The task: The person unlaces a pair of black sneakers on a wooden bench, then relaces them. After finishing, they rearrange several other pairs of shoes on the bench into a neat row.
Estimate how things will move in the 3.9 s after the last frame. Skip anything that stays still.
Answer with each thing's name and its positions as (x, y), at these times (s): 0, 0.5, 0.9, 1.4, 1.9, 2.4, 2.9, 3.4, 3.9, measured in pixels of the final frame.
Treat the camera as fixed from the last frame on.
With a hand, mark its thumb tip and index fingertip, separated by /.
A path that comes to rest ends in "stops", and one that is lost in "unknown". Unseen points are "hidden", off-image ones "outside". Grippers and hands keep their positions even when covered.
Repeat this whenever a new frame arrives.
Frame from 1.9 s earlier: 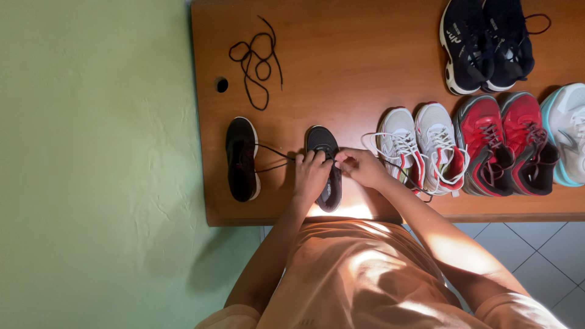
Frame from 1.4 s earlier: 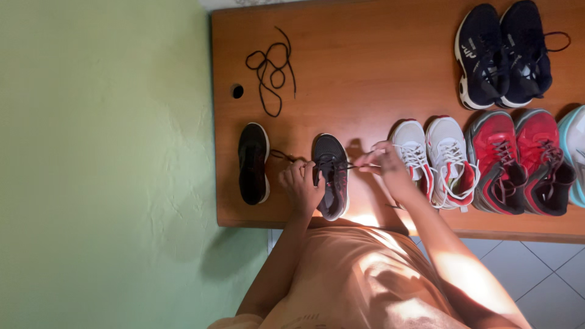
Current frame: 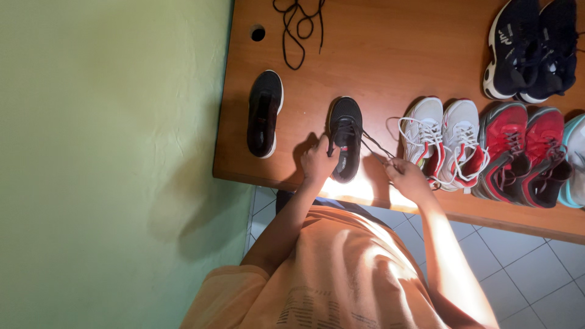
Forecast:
black sneaker with white sole: (345, 139) (345, 131) (352, 133) (352, 133) (352, 133) (352, 133) (352, 133) (366, 170) (371, 167)
black shoelace: (369, 143) (370, 134) (373, 143) (382, 144) (367, 162) (374, 169) (375, 167) (373, 159) (374, 158)
left hand: (335, 143)/(327, 146) (362, 120)/(353, 122) (371, 115)/(368, 115) (363, 148)/(361, 146) (346, 147)/(356, 136) (329, 150)/(332, 147) (369, 165)/(372, 163) (368, 166)/(360, 155) (361, 160)/(362, 153)
right hand: (387, 166)/(386, 168) (378, 160)/(385, 147) (377, 157)/(382, 146) (459, 109)/(437, 106) (357, 184)/(353, 176) (399, 179)/(393, 177) (376, 173)/(370, 165) (377, 164)/(377, 159) (371, 163)/(376, 160)

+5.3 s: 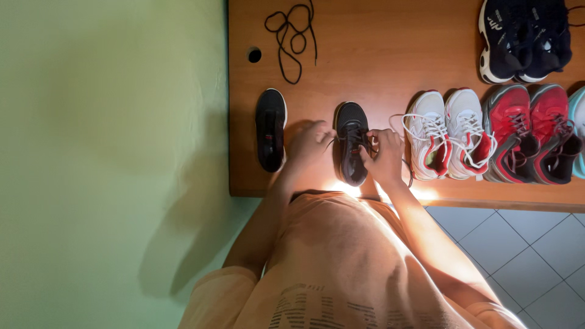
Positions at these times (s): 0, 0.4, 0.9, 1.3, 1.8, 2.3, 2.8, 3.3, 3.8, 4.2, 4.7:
black sneaker with white sole: (352, 143) (349, 141) (355, 138) (352, 137) (353, 133) (350, 133) (350, 131) (347, 129) (352, 132) (349, 134) (344, 136)
black shoelace: (352, 138) (346, 135) (339, 133) (341, 133) (347, 126) (353, 130) (352, 128) (353, 125) (361, 131) (381, 140) (366, 138)
left hand: (332, 132)/(328, 131) (319, 134)/(316, 138) (285, 150)/(285, 151) (323, 147)/(328, 146) (355, 139)/(365, 123) (355, 135)/(360, 122) (351, 135)/(353, 133) (351, 134)/(352, 135) (345, 137)/(342, 125) (338, 141)/(332, 133) (338, 139)/(330, 142)
right hand: (361, 148)/(369, 135) (362, 145)/(377, 142) (368, 138)/(373, 132) (370, 138)/(369, 137) (370, 135)/(364, 134) (367, 136)/(360, 134) (364, 136)/(359, 134) (364, 137)/(359, 131) (384, 129)/(379, 128) (478, 109)/(474, 116) (369, 141)/(373, 128)

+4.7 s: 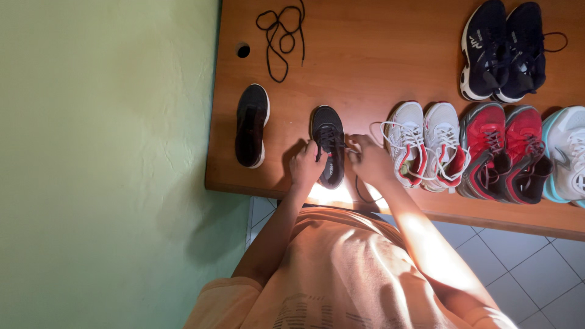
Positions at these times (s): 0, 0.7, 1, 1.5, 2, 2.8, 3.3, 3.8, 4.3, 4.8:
black sneaker with white sole: (327, 146) (324, 148) (319, 151) (316, 146) (316, 146) (316, 146) (316, 146) (373, 167) stops
black shoelace: (348, 149) (351, 159) (353, 164) (348, 142) (341, 149) (358, 162) (373, 165) (377, 163) (376, 154) (377, 157)
left hand: (324, 150)/(316, 152) (326, 151)/(318, 148) (346, 153)/(342, 147) (344, 111)/(343, 118) (331, 165)/(330, 162) (334, 156)/(338, 151) (362, 170)/(360, 166) (373, 170)/(365, 161) (367, 166)/(365, 159) (372, 169)/(369, 164)
right hand: (351, 152)/(355, 140) (360, 165)/(365, 169) (368, 172)/(365, 173) (353, 169)/(359, 153) (372, 92)/(360, 96) (373, 174)/(372, 172) (377, 170)/(375, 171) (379, 170)/(380, 168) (378, 164)/(380, 162) (379, 163)/(382, 161)

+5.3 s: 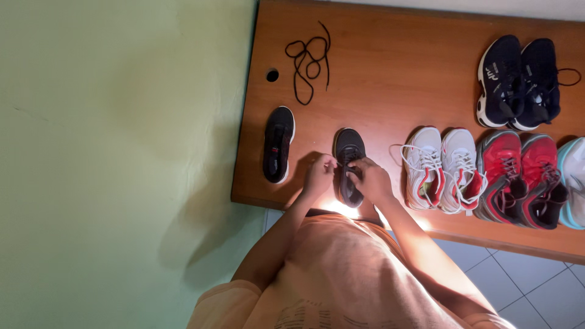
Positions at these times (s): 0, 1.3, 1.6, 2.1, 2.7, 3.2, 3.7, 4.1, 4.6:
black sneaker with white sole: (349, 167) (350, 165) (351, 169) (336, 175) (330, 169) (332, 167) (332, 166) (327, 161) (324, 156)
black shoelace: (349, 160) (342, 166) (340, 170) (338, 170) (334, 163) (338, 162) (342, 167) (349, 171) (339, 163)
left hand: (333, 162)/(333, 163) (300, 173)/(298, 174) (297, 171)/(296, 159) (330, 176)/(331, 178) (341, 173)/(338, 172) (341, 172)/(342, 171) (339, 175)/(339, 172) (323, 172)/(328, 152) (323, 167)/(314, 144)
right hand: (349, 175)/(351, 167) (364, 179)/(373, 175) (363, 180)/(370, 174) (356, 178)/(359, 176) (349, 175)/(350, 174) (350, 174)/(349, 169) (346, 175)/(347, 173) (441, 167)/(443, 169) (346, 169)/(352, 162)

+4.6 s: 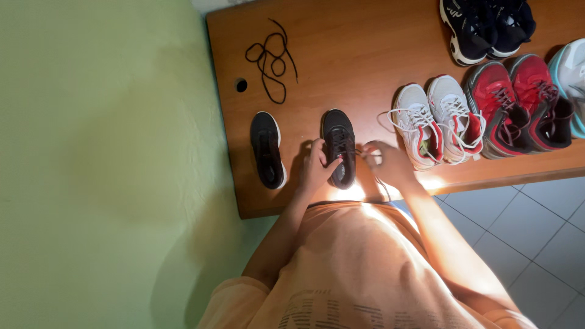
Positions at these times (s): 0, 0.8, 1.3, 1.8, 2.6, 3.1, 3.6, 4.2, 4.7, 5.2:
black sneaker with white sole: (338, 149) (328, 154) (318, 162) (325, 156) (380, 149) (396, 125) (406, 123) (410, 125) (407, 122) (404, 122)
black shoelace: (356, 152) (346, 159) (343, 172) (342, 156) (413, 141) (419, 120) (412, 115) (403, 123) stops
left hand: (340, 160)/(324, 141) (334, 153)/(325, 137) (337, 171)/(335, 161) (331, 112)/(332, 121) (375, 157)/(367, 147) (394, 132)/(387, 128) (394, 133)/(391, 129) (373, 128)/(379, 131) (376, 136)/(364, 133) (372, 137)/(376, 145)
right hand: (364, 155)/(368, 147) (359, 166)/(358, 165) (369, 162)/(373, 162) (375, 153)/(377, 152) (441, 86)/(439, 99) (423, 119)/(419, 118) (411, 127)/(411, 125) (420, 138)/(416, 123) (417, 130)/(421, 108) (412, 129)/(425, 126)

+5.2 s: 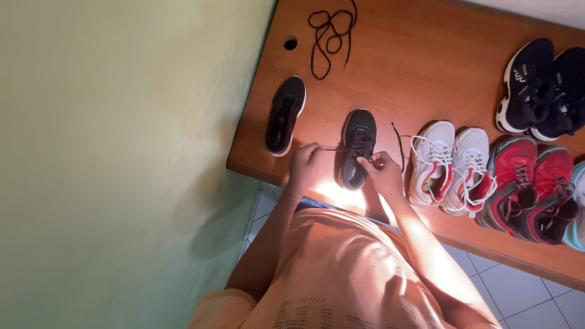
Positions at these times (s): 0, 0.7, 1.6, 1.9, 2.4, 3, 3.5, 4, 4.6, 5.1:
black sneaker with white sole: (356, 149) (340, 148) (334, 142) (333, 140) (338, 143) (348, 142) (363, 131) (355, 142) (354, 175) (354, 175)
black shoelace: (356, 148) (359, 158) (346, 139) (344, 138) (347, 146) (351, 144) (370, 131) (362, 140) (358, 176) (358, 176)
black sneaker with white sole: (285, 116) (285, 116) (285, 116) (285, 116) (285, 116) (285, 116) (285, 116) (285, 116) (267, 149) (317, 166)
left hand: (319, 150)/(320, 159) (348, 174)/(346, 173) (335, 174)/(339, 172) (338, 167)/(340, 162) (320, 168)/(324, 164) (342, 159)/(341, 142) (360, 149)/(359, 135) (324, 143)/(326, 129) (272, 148)/(273, 138) (325, 143)/(325, 140)
right hand: (360, 158)/(373, 161) (417, 168)/(410, 165) (355, 142)/(354, 142) (349, 151)/(345, 146) (340, 170)/(341, 167) (356, 190)/(360, 178) (372, 168)/(374, 165) (362, 177)/(367, 172) (318, 161)/(323, 158) (352, 179)/(350, 168)

